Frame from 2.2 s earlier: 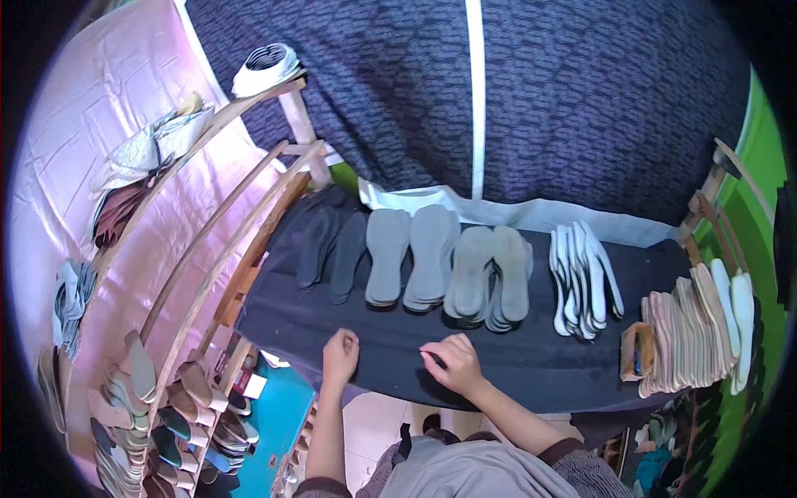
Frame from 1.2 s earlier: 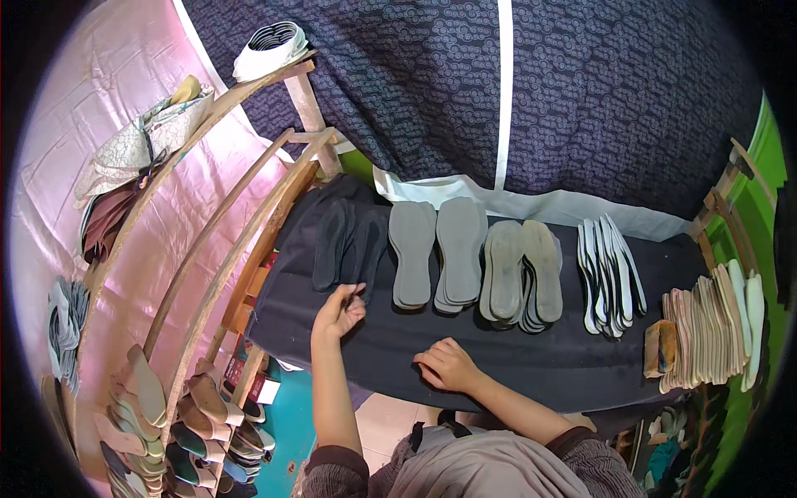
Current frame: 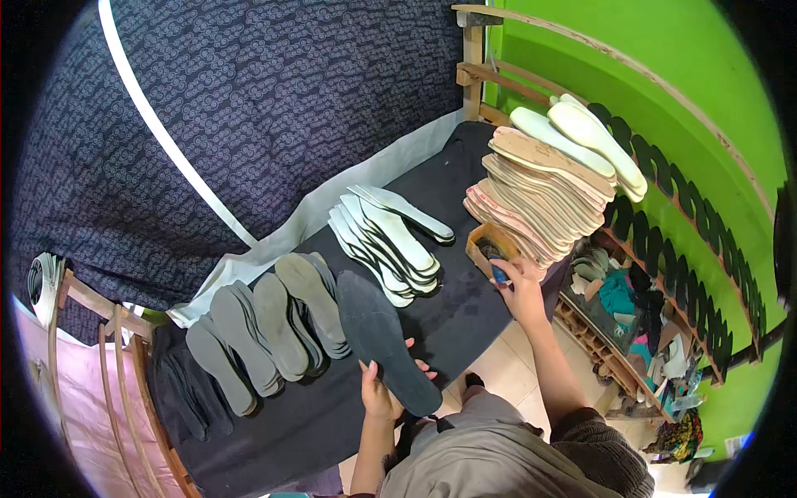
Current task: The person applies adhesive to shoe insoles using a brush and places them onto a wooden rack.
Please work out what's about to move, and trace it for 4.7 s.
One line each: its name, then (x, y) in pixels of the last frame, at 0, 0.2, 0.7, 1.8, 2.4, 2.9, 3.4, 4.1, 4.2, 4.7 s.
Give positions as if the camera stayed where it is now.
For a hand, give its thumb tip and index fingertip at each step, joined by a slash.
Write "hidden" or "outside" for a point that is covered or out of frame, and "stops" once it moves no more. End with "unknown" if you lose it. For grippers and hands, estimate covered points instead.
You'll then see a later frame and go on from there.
black insole: (385, 345) (415, 328) (456, 304) (449, 329) (390, 357) (338, 378) (312, 390) (274, 397) (275, 398) (256, 402)
blue-handled brush: (497, 269) (502, 266) (520, 252) (479, 302) (417, 346) (365, 353) (338, 388) (314, 458) (310, 422) (322, 424)
left hand: (371, 360)/(396, 337) (384, 344)/(426, 322) (421, 323)/(461, 298) (415, 349)/(458, 321) (358, 375)/(398, 346) (318, 391)/(355, 366) (291, 401)/(333, 379) (267, 410)/(289, 380) (264, 413)/(282, 381) (252, 417)/(264, 384)
right hand: (499, 285)/(495, 262) (509, 273)/(500, 256) (526, 262)/(522, 249) (488, 322)/(481, 318) (430, 356)/(418, 354) (381, 385)/(364, 376) (354, 416)/(338, 406) (330, 447)/(317, 444) (322, 438)/(309, 434) (342, 449)/(322, 443)

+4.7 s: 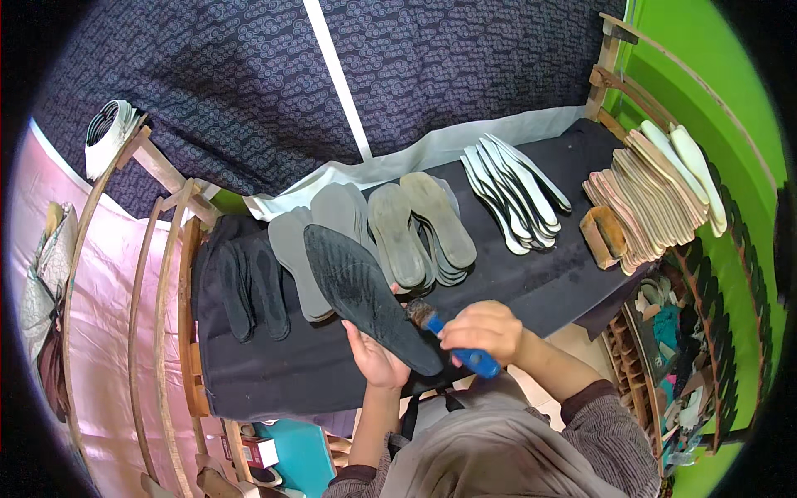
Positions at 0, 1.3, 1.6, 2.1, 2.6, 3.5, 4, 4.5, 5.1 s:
black insole: (365, 300) (348, 310) (367, 310) (388, 310) (408, 312) (423, 320) (409, 317) (407, 314) (429, 310)
blue-handled brush: (451, 336) (463, 385) (457, 396) (439, 403) (442, 402) (476, 308) (461, 335) (483, 334) (622, 241)
left hand: (342, 319)/(372, 285) (321, 327)/(343, 291) (338, 328)/(365, 293) (361, 335)/(398, 304) (382, 339)/(424, 316) (391, 331)/(439, 312) (373, 332)/(419, 311) (372, 327)/(413, 304) (395, 317)/(442, 301)
right hand: (450, 373)/(438, 359) (461, 402)/(455, 389) (456, 400)/(448, 388) (447, 398)/(435, 387) (450, 392)/(445, 388) (464, 300)/(463, 288) (459, 336)/(453, 325) (481, 336)/(478, 326) (620, 249)/(623, 241)

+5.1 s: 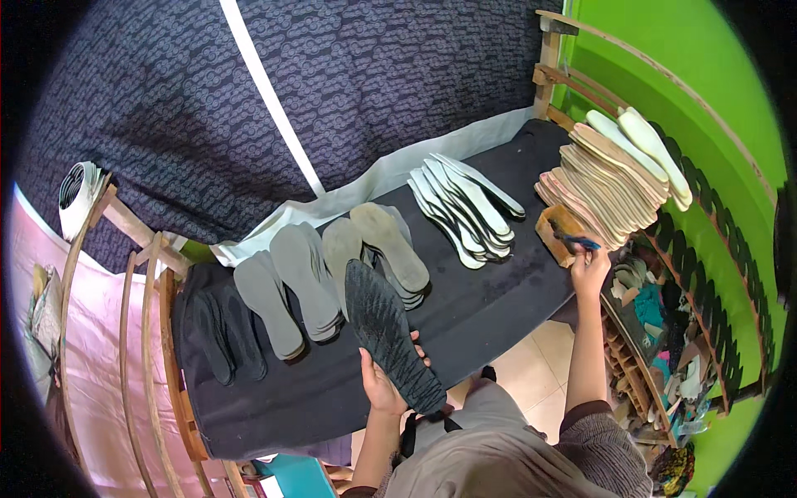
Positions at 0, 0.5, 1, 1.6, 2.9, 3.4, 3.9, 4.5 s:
black insole: (389, 337) (434, 318) (574, 275) (680, 235) (639, 120) (629, 123) (623, 122) (637, 119)
left hand: (358, 348)/(400, 327) (401, 322)/(444, 308) (544, 270)/(578, 270) (670, 211)/(675, 231) (635, 110)/(636, 104) (611, 122)/(611, 120) (609, 126)/(607, 120) (617, 109)/(616, 108)
right hand: (578, 245)/(579, 237) (569, 252)/(568, 239) (628, 289)/(634, 260) (701, 216)/(694, 217) (658, 113)/(653, 114) (637, 121)/(637, 127) (632, 127)/(635, 130) (641, 129)/(644, 130)

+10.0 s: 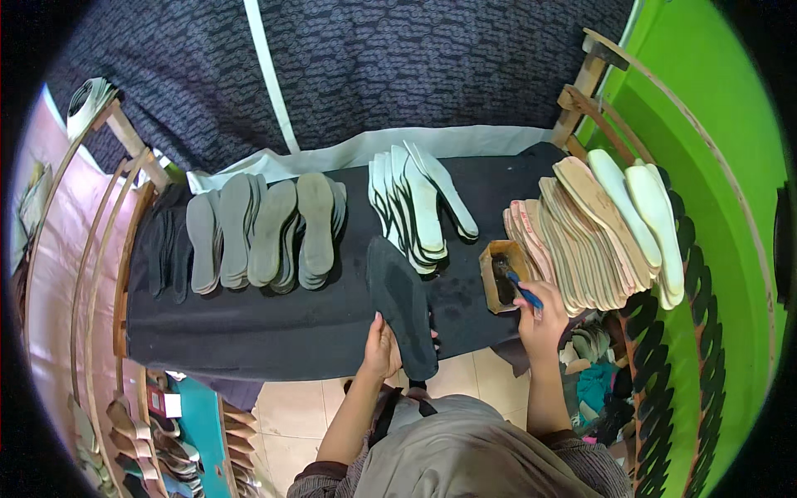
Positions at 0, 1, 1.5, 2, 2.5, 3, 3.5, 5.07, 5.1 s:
blue-handled brush: (519, 285) (418, 292) (431, 266) (430, 274) (416, 281) (409, 329) (408, 335) (438, 319) (435, 331)
left hand: (374, 310)/(417, 304) (381, 311)/(415, 305) (379, 313)/(419, 309) (375, 312)/(414, 307) (374, 313)/(413, 307) (366, 312)/(396, 302) (373, 318)/(399, 305) (366, 315)/(380, 295) (368, 314)/(383, 294)
right hand: (518, 299)/(524, 285) (435, 310)/(422, 300) (442, 290)/(434, 281) (437, 301)/(432, 290) (428, 303)/(421, 293) (429, 340)/(419, 332) (424, 347)/(413, 338) (446, 352)/(441, 339) (447, 363)/(440, 351)

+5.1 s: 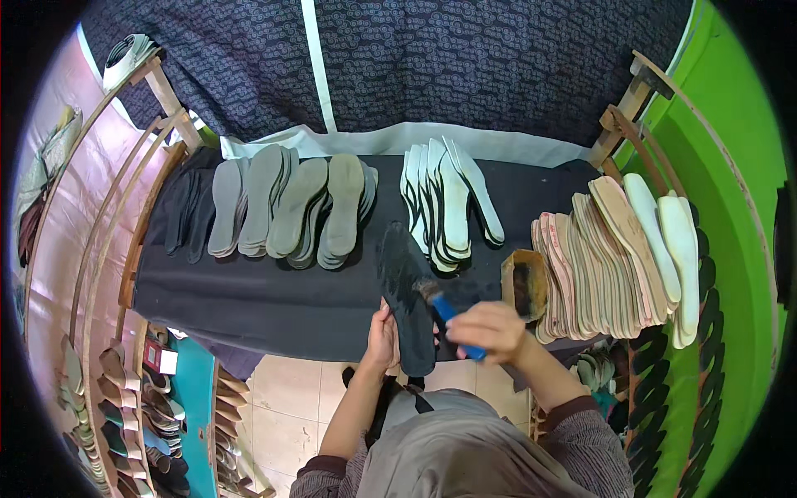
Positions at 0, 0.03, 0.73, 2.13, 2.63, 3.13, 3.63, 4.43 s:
blue-handled brush: (451, 319) (446, 330) (438, 349) (428, 370) (439, 371) (448, 358) (454, 356) (443, 379)
black insole: (406, 300) (407, 299) (402, 294) (382, 292) stops
left hand: (379, 304)/(397, 287) (381, 304)/(400, 287) (381, 304)/(406, 292) (362, 301)/(395, 289) stops
right hand: (453, 353)/(450, 339) (452, 365)/(447, 352) (451, 372)/(442, 355) (451, 383)/(434, 376) (453, 380)/(443, 373) (457, 378)/(450, 371) (458, 380)/(453, 370) (459, 388)/(446, 384)

